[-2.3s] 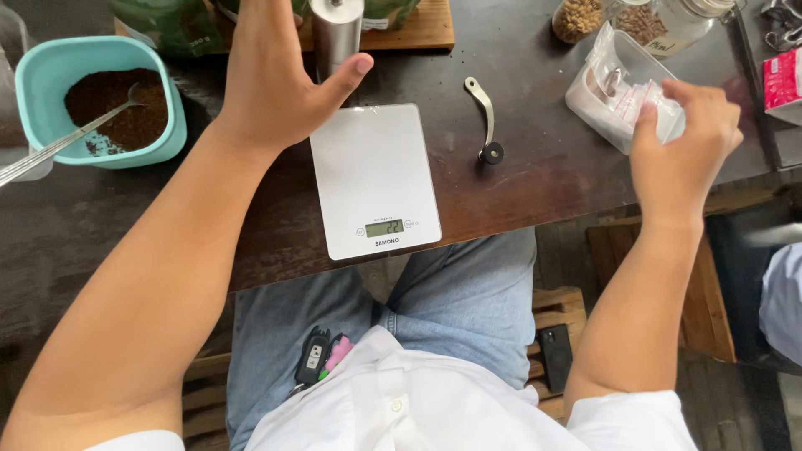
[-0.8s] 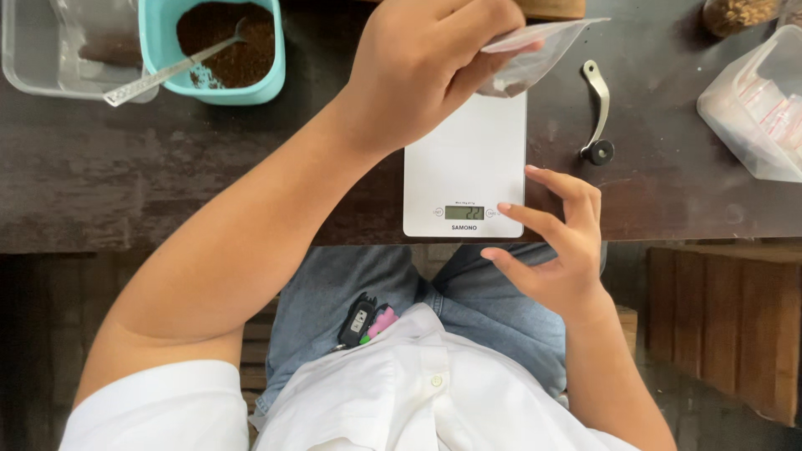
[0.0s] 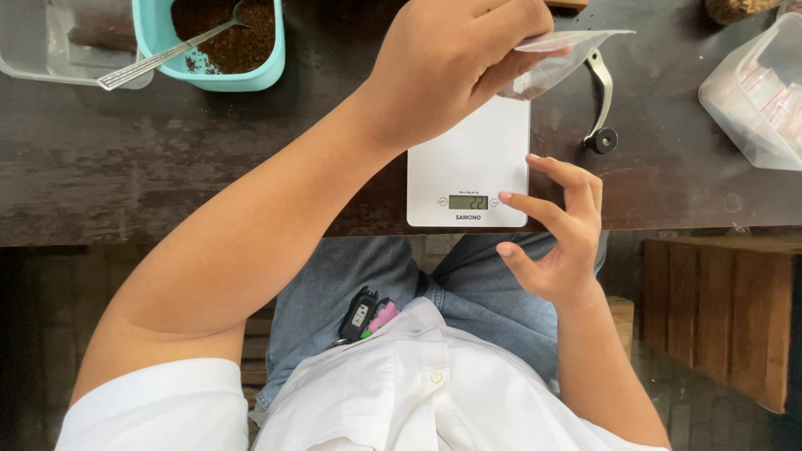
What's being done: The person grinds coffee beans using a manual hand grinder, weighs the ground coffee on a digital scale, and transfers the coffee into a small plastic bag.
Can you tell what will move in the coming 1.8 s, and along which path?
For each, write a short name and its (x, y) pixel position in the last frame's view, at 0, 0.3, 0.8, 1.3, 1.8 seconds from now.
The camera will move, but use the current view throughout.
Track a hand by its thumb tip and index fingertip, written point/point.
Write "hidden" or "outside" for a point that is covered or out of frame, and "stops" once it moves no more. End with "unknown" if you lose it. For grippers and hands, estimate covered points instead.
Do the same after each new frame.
small clear zip bag with coffee: (551, 63) (551, 59) (548, 59) (578, 47) (564, 27)
left hand: (542, 31)/(524, 46) (550, 37)/(522, 44) (548, 40)/(519, 44) (582, 110)/(556, 57) (564, 83)/(533, 72)
right hand: (501, 242)/(501, 198) (508, 242)/(505, 198) (503, 240)/(501, 199) (545, 101)/(557, 87) (569, 26)/(578, 37)

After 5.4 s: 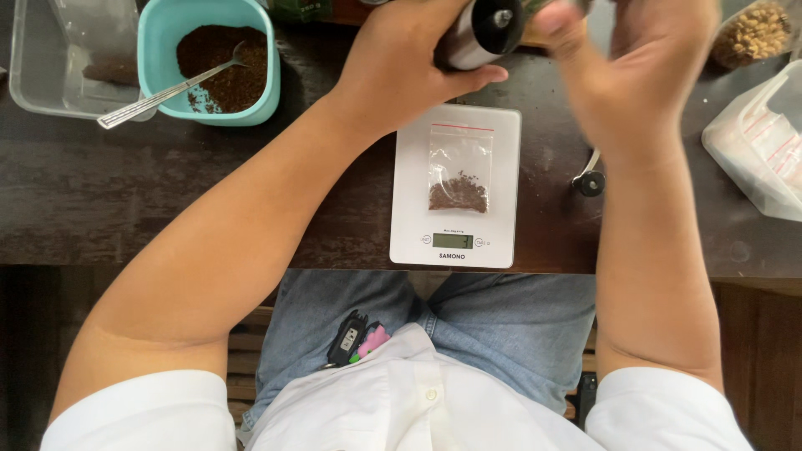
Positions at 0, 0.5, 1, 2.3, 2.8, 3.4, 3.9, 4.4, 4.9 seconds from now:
stainless steel hand grinder body: (477, 35) (455, 34) (429, 34) (503, 145) (499, 150) stops
small clear zip bag with coffee: (460, 169) (460, 169) (460, 169) (502, 32) (496, 44) (495, 55) (482, 56) (476, 57) (485, 48)
round metal grinder lid: hidden (550, 63) (530, 86) stops

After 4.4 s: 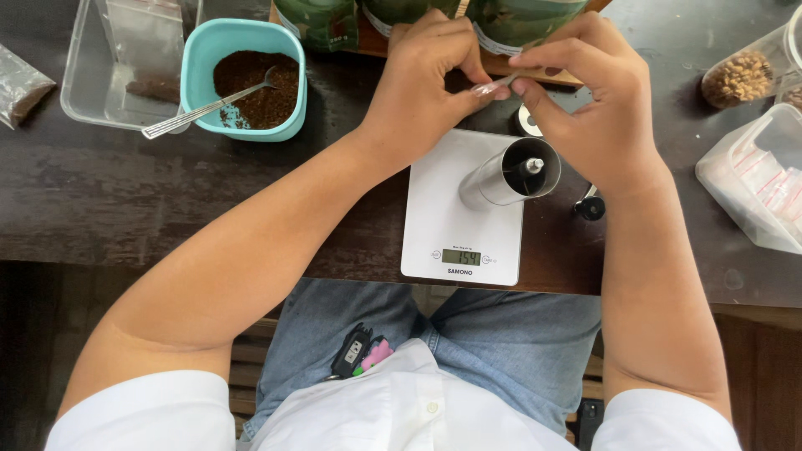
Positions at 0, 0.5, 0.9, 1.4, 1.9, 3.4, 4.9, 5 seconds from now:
small clear zip bag with coffee: (489, 91) (497, 84) (486, 90) (496, 94) (490, 70) (507, 69) (511, 97) (509, 105)
left hand: (514, 92)/(475, 92) (512, 95)/(481, 93) (504, 93)/(484, 93) (500, 90)/(493, 75) (502, 84)/(478, 100) (494, 73)/(468, 95) (480, 80)/(495, 88) (483, 84)/(499, 96)
right hand: (518, 75)/(517, 62) (529, 61)/(529, 59) (521, 77)/(514, 43) (518, 86)/(518, 87) (494, 87)/(511, 94) (532, 72)/(546, 90) (552, 83)/(535, 88) (555, 81)/(521, 82)

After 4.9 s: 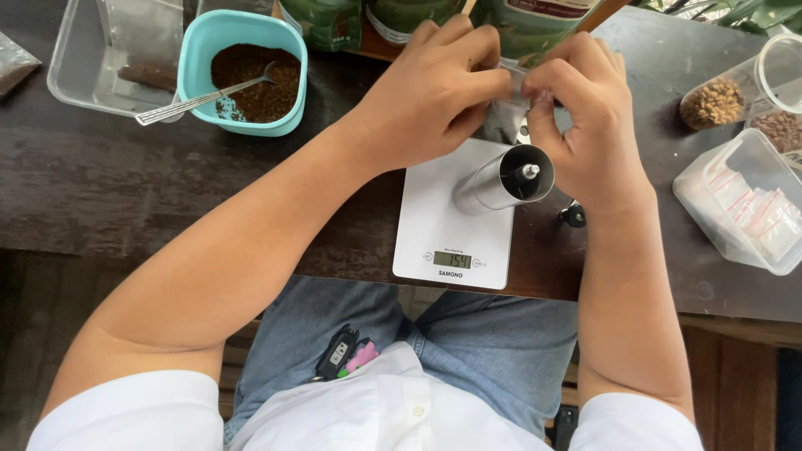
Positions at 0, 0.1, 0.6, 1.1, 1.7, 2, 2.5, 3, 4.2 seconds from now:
small clear zip bag with coffee: (508, 106) (504, 114) (507, 100) (525, 98) (569, 70) (699, 47) (696, 52) (542, 89) (748, 25)
left hand: (478, 89)/(492, 97) (481, 92)/(496, 104) (490, 78)/(481, 74) (504, 90)/(500, 94) (518, 92)/(515, 12) (496, 78)/(499, 40) (493, 84)/(482, 93) (515, 97)/(536, 54) (489, 73)/(488, 79)
right hand: (546, 95)/(530, 99) (549, 94)/(517, 92) (549, 100)/(538, 95) (512, 107)/(515, 61) (611, 54)/(590, 26) (779, 29)/outside (770, 44)/(666, 7) (569, 86)/(531, 87) outside/(740, 20)

